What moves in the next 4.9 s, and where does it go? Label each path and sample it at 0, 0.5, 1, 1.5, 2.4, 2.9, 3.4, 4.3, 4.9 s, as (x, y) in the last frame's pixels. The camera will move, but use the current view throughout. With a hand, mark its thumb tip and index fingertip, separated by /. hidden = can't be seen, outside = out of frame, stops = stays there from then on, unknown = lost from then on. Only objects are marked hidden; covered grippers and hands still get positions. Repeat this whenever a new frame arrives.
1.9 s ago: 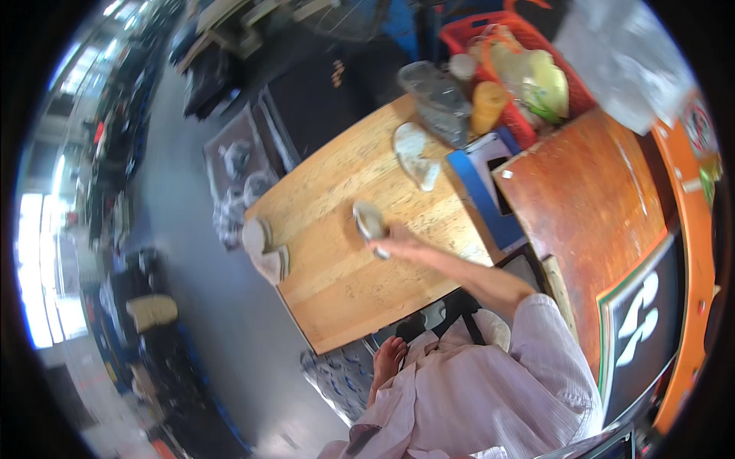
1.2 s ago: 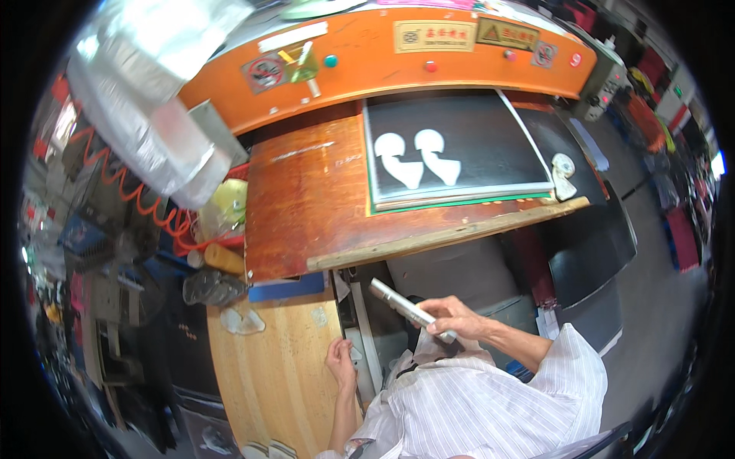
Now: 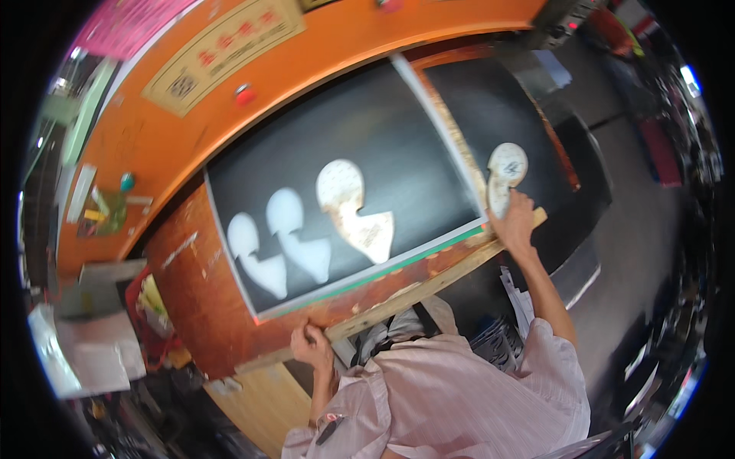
rust-stained white cutting die: (349, 210) (349, 210) (349, 210) (349, 210) (349, 210) (347, 193) (346, 191) (311, 124) (311, 124)
white cutting die with black marking: (503, 179) (377, 370) outside outside hidden hidden hidden hidden hidden
reddish wooden sliding board: (345, 301) (312, 231) (312, 231) (312, 231) (312, 231) (348, 275) (356, 282) (311, 190) (306, 135)
white and green cutting mat: (348, 189) (348, 189) (348, 189) (348, 189) (348, 189) (348, 189) (348, 189) (311, 152) (306, 118)
left hand: (309, 325)/(306, 319) (332, 354)/(329, 349) (376, 413)/(377, 409) (441, 367)/(446, 361) (304, 360)/(300, 354) (309, 302)/(307, 296) (315, 301)/(313, 296) (272, 209)/(272, 207) (252, 185)/(251, 187)
right hand: (491, 212)/(511, 193) (431, 228)/(434, 197) (298, 430)/(286, 422) (303, 458)/(289, 453) (387, 249)/(394, 234) (354, 224)/(353, 199) (356, 225)/(352, 203) (404, 21)/(407, 30) (361, 121)/(364, 116)

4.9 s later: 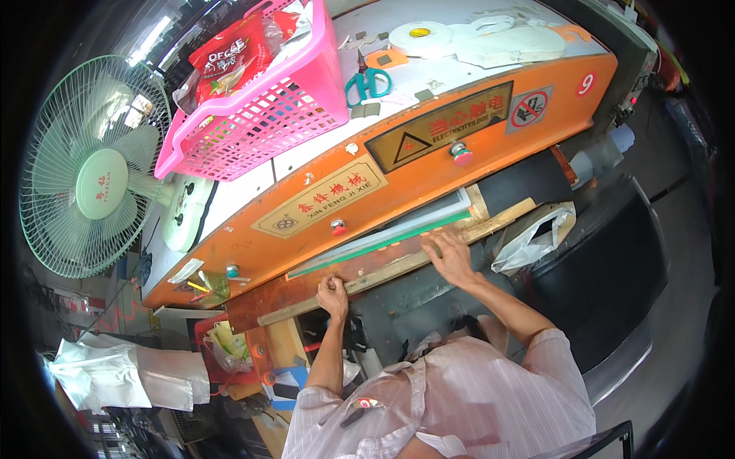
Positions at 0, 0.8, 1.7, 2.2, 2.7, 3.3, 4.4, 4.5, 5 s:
rust-stained white cutting die: (388, 236) (388, 236) (442, 277) (420, 227) hidden hidden (500, 283) (527, 268) (545, 281)
black leather sheet: (356, 277) (356, 277) (356, 277) (356, 277) (356, 277) (356, 277) (356, 277) (356, 277) (424, 302)
reddish wooden sliding board: (385, 259) (370, 342) (370, 342) (387, 310) (399, 257) (383, 269) (424, 378) stops
white and green cutting mat: (385, 238) (389, 293) (389, 293) (386, 276) (385, 240) (378, 242) (408, 300) stops
left hand: (336, 277)/(334, 277) (367, 304)/(353, 289) (384, 347)/(381, 338) (372, 313)/(372, 309) (353, 274)/(354, 272) (359, 269)/(360, 269) (432, 329)/(422, 309) (433, 330)/(425, 310) (378, 366)/(375, 361)
right hand: (429, 248)/(432, 242) (411, 280)/(420, 259) (447, 307)/(445, 286) (430, 228)/(434, 214) (448, 225)/(449, 220) (423, 256)/(427, 247) (503, 305)/(507, 290) (520, 291)/(533, 276) (504, 316)/(511, 308)

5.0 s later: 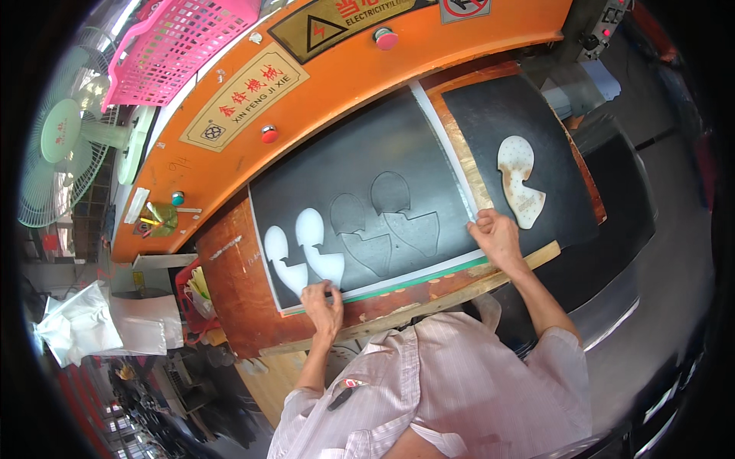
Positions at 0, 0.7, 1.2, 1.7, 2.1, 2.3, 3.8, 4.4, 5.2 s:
black leather sheet: (356, 193) (342, 214) (391, 215) (397, 206) (386, 199) (383, 203) (351, 213) (348, 220) (362, 232)
black leather cutout: (401, 213) (401, 213) (401, 213) (357, 190) (389, 252) (388, 257) (258, 292) (267, 302) (267, 302)
left hand: (333, 290)/(329, 284) (379, 281)/(373, 260) (428, 266)/(437, 220) (337, 176)/(359, 175) (368, 262)/(388, 233) (378, 280)/(398, 252) (256, 303)/(257, 297) (304, 301)/(310, 306) (296, 298)/(302, 308)
right hand: (471, 225)/(480, 218) (486, 261)/(478, 261) (445, 248)/(444, 257) (462, 255)/(450, 258) (408, 288)/(407, 291) (403, 287)/(402, 286) (447, 274)/(442, 279) (506, 237)/(506, 243) (528, 211)/(538, 183)

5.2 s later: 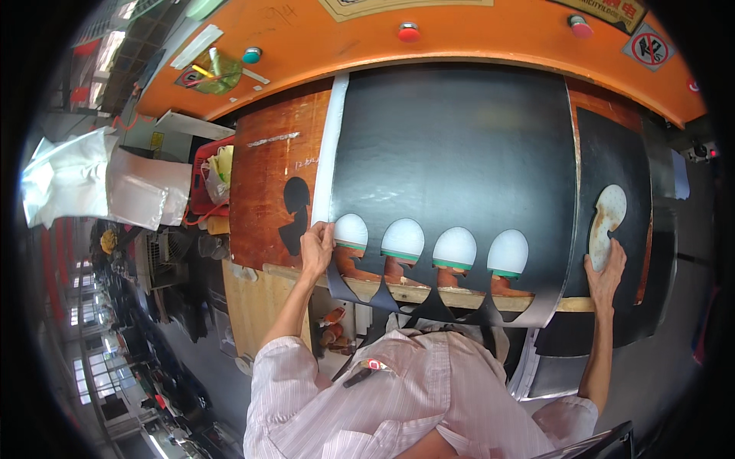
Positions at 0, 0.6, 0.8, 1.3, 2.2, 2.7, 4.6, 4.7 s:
rust-stained white cutting die: (604, 226) (524, 192) (394, 175) (356, 164) (416, 112) stops
black leather sheet: (450, 189) (441, 174) (441, 170) (432, 164) (443, 101) (451, 99) (438, 126) (438, 126)
reddish wooden sliding board: (419, 285) (419, 285) (419, 285) (419, 285) (411, 150) (424, 132) (408, 213) (409, 210)
left hand: (331, 223)/(332, 236) (339, 221)/(334, 231) (342, 224)/(336, 233) (342, 236)/(342, 242) (346, 141)/(347, 148) (343, 126)/(345, 135) (381, 214)/(375, 204) (383, 205)/(378, 197)
right hand: (590, 256)/(612, 238) (516, 237)/(537, 208) (405, 220)/(410, 188) (368, 206)/(373, 181) (581, 51)/(583, 57) (495, 138)/(503, 129) (459, 137)/(464, 122) (499, 116)/(504, 111)

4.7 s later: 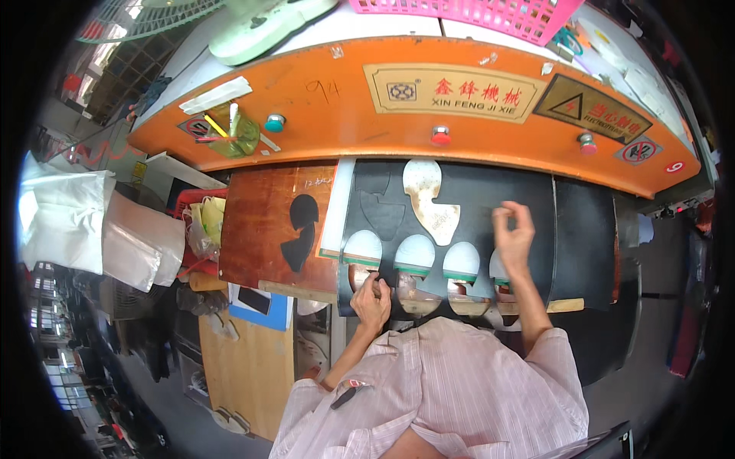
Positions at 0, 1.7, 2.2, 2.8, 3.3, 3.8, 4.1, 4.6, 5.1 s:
rust-stained white cutting die: (427, 201) (424, 208) (473, 244) (468, 210) (476, 184) (476, 184) (476, 184) (476, 184) (486, 249)
reddish wooden sliding board: (413, 291) (429, 314) (429, 314) (433, 297) (447, 226) (463, 206) (453, 213) (439, 282) (422, 341)
left hand: (382, 281)/(377, 273) (393, 243)/(383, 223) (414, 268)/(403, 245) (413, 303)/(414, 298) (421, 228)/(419, 229) (418, 202)/(414, 206) (424, 198)/(417, 201) (419, 272)/(412, 276) (405, 341)/(402, 342)
right hand: (499, 210)/(503, 206) (441, 246)/(458, 224) (465, 284)/(479, 255) (471, 239)/(486, 219) (574, 155)/(572, 162) (494, 232)/(502, 217) (486, 231)/(499, 211) (485, 254)/(504, 236) (483, 288)/(493, 260)

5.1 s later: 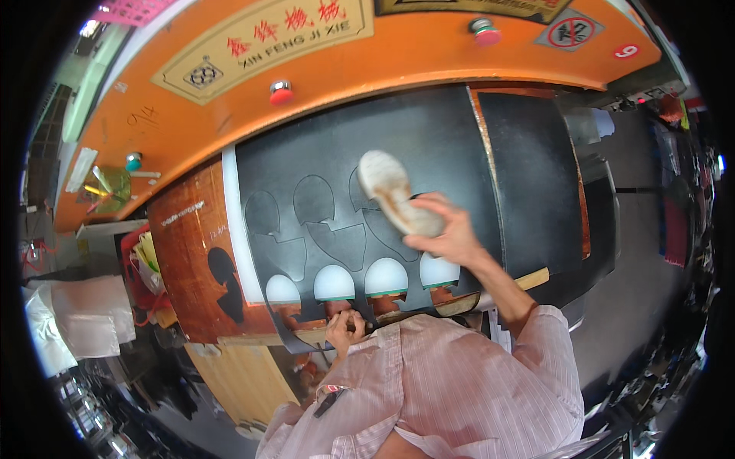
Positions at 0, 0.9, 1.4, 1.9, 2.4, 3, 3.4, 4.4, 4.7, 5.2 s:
rust-stained white cutting die: (396, 197) (434, 117) (434, 117) (434, 117) (434, 117) (448, 194) (529, 186) (532, 200) stops
black leather sheet: (365, 201) (365, 201) (365, 201) (365, 201) (365, 201) (365, 201) (365, 201) (399, 195) (388, 191) (379, 185)
reddish wooden sliding board: (373, 308) (362, 240) (353, 159) (345, 152) (353, 205) (374, 301) stops
black leather cutout: hidden hidden hidden hidden hidden hidden (444, 201) (444, 201) (438, 221) (387, 261)
left hand: (355, 313)/(353, 314) (338, 241)/(336, 250) (317, 161)/(316, 170) (318, 155)/(315, 161) (335, 210)/(333, 210) (405, 300)/(398, 288) (405, 289)/(401, 295) (449, 284)/(474, 248) (446, 235)/(454, 217) (383, 272)/(414, 249)
right hand: (408, 242)/(411, 206) (465, 130)/(472, 119) (467, 84)/(471, 90) (387, 156)/(400, 135) (413, 207)/(419, 187) (452, 229)/(466, 203) (510, 210)/(527, 198) (478, 271)/(473, 263) (488, 272)/(484, 272) (416, 284)/(411, 280)

